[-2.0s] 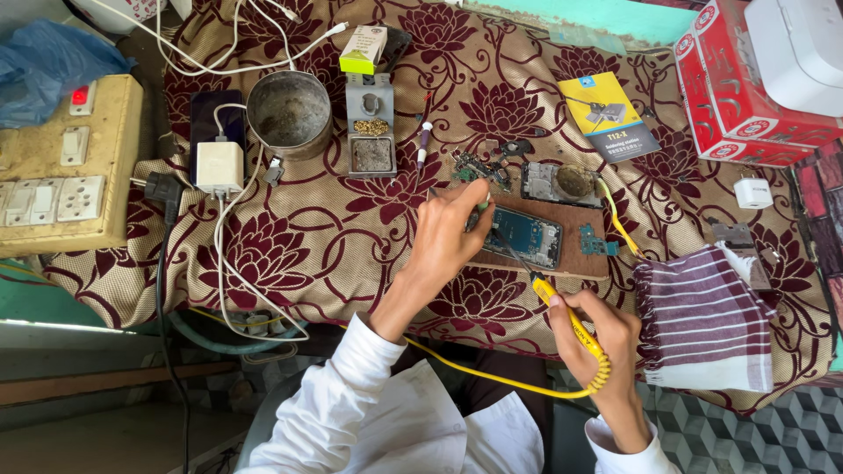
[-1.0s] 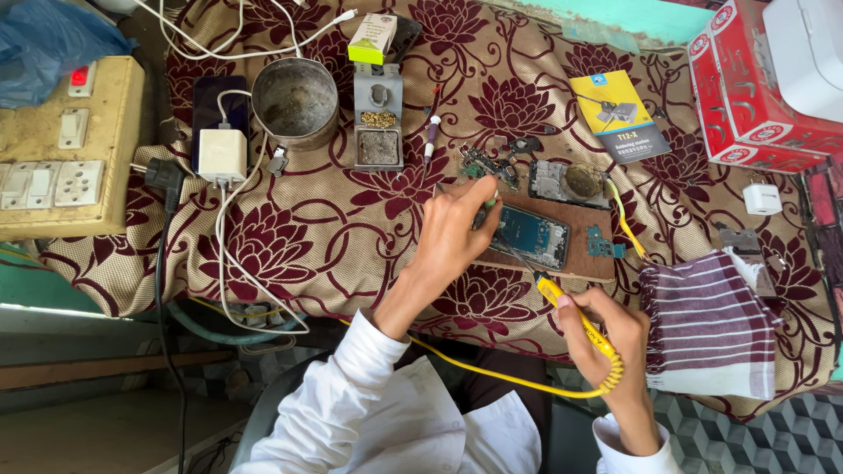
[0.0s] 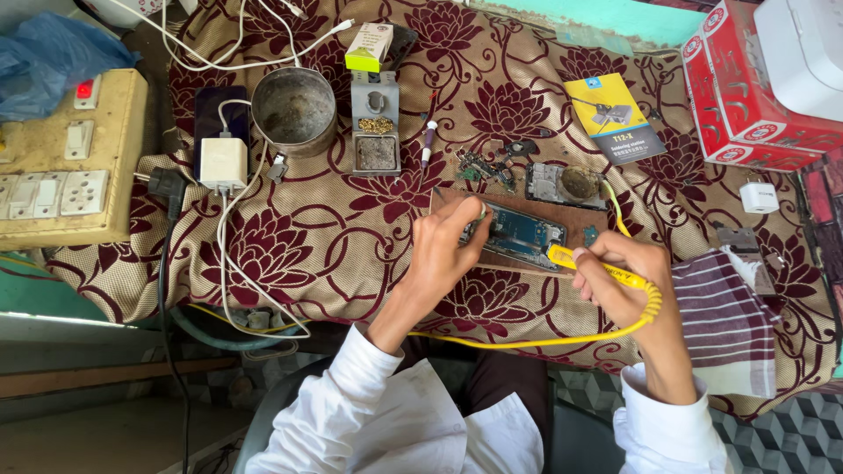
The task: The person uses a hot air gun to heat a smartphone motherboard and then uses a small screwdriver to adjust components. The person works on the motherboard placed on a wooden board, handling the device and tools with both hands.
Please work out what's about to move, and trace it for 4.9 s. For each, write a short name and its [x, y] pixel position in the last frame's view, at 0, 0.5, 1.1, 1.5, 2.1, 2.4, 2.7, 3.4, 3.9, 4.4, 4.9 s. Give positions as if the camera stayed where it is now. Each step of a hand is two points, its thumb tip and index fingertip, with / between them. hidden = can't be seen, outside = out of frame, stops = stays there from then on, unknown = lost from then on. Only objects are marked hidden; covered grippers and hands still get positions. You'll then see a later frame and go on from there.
yellow soldering iron: [569, 259] [576, 272] [563, 259] [570, 256] [643, 219] [630, 216] [622, 218] [643, 241] [594, 269] [580, 270] [556, 273]
right hand: [581, 256]/[583, 272] [590, 273]/[589, 286] [575, 260]/[573, 273] [584, 257]/[580, 263] [656, 215]/[651, 225] [640, 211]/[636, 218] [630, 214]/[627, 221] [663, 244]/[659, 249] [612, 271]/[608, 279] [596, 270]/[591, 282] [565, 278]/[569, 283]

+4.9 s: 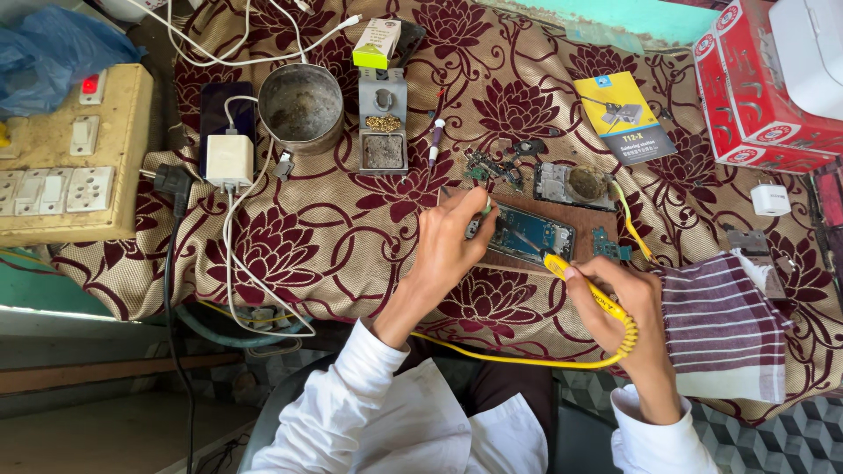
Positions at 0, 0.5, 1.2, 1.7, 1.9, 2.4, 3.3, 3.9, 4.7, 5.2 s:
yellow soldering iron: [562, 270] [565, 268] [569, 238] stops
right hand: [571, 275]/[575, 280] [572, 272]/[578, 277] [583, 230]/[584, 253] [576, 246]/[577, 250] [580, 243]/[582, 254] [578, 243]/[580, 252] [583, 240]/[583, 246] [584, 235]/[586, 253] [580, 235]/[582, 251] [574, 247]/[577, 248]

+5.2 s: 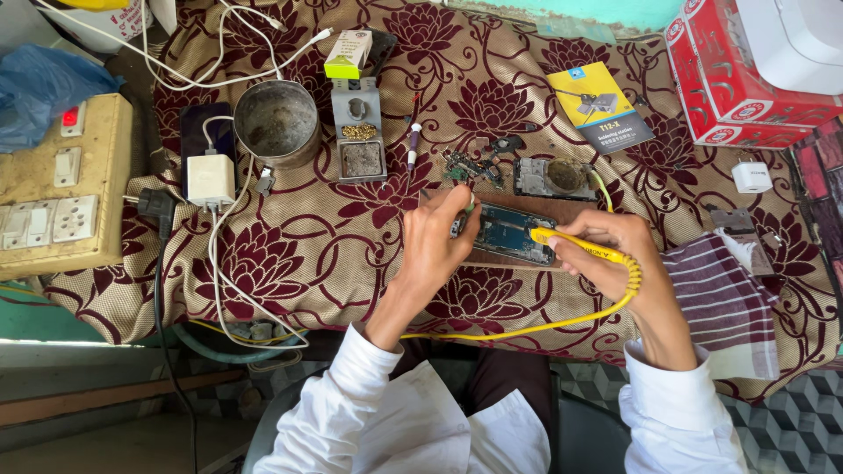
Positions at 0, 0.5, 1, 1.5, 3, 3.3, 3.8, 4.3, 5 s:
yellow soldering iron: [551, 238] [552, 236] [548, 240] [550, 240] [581, 256] [574, 258] [567, 242] [554, 231] [559, 221]
right hand: [556, 245]/[559, 246] [560, 234]/[564, 250] [550, 246]/[555, 250] [557, 240]/[560, 254] [594, 255]/[592, 267] [587, 257]/[585, 268] [575, 237]/[580, 256] [553, 234]/[565, 244] [564, 218]/[573, 233]

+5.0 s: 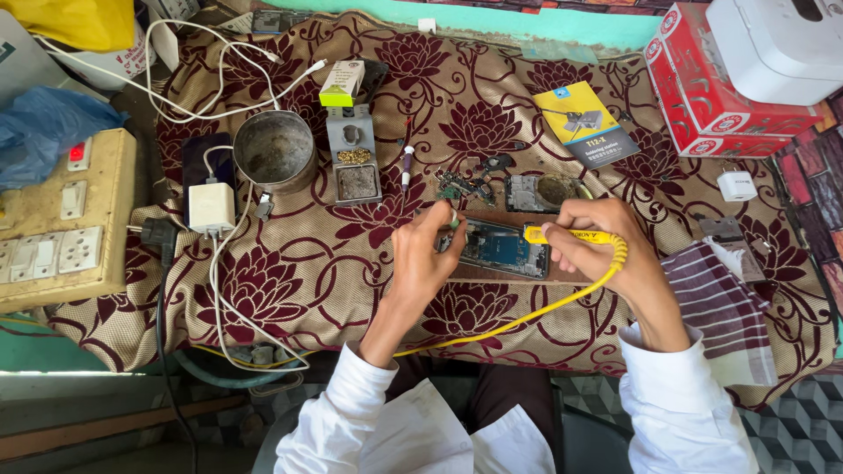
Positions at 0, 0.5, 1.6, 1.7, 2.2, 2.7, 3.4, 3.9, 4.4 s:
yellow soldering iron: [545, 236] [535, 238] [562, 263] [562, 264] [559, 263] [555, 275] [558, 272] [562, 272] [555, 278]
right hand: [550, 233]/[559, 246] [535, 242]/[548, 249] [574, 263]/[577, 276] [575, 260]/[576, 276] [566, 261]/[572, 275] [565, 277]/[568, 290] [565, 275]/[567, 282] [575, 269]/[576, 285] [565, 283]/[566, 292]

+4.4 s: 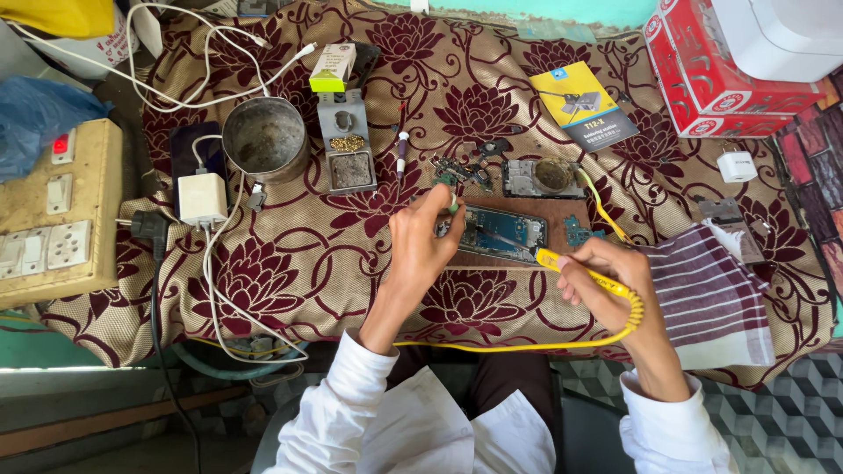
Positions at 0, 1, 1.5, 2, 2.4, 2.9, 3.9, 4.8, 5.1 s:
yellow soldering iron: [556, 263] [553, 254] [555, 247] [556, 248] [558, 250] [554, 250] [535, 257] [540, 261] [539, 263]
small green-handled screwdriver: [453, 205] [450, 207] [452, 206] [441, 200] [429, 191] [437, 193] [442, 191] stops
left hand: [461, 208]/[450, 207] [459, 208]/[448, 209] [461, 208]/[448, 209] [448, 199]/[441, 207] [436, 192]/[423, 199] [439, 194]/[435, 201] [448, 190]/[436, 196] stops
right hand: [565, 268]/[567, 277] [564, 254]/[563, 265] [567, 242]/[569, 259] [564, 247]/[568, 262] [566, 249]/[570, 265] [562, 250]/[563, 260] [538, 259]/[545, 268] [545, 262]/[546, 275] [544, 265]/[544, 274]

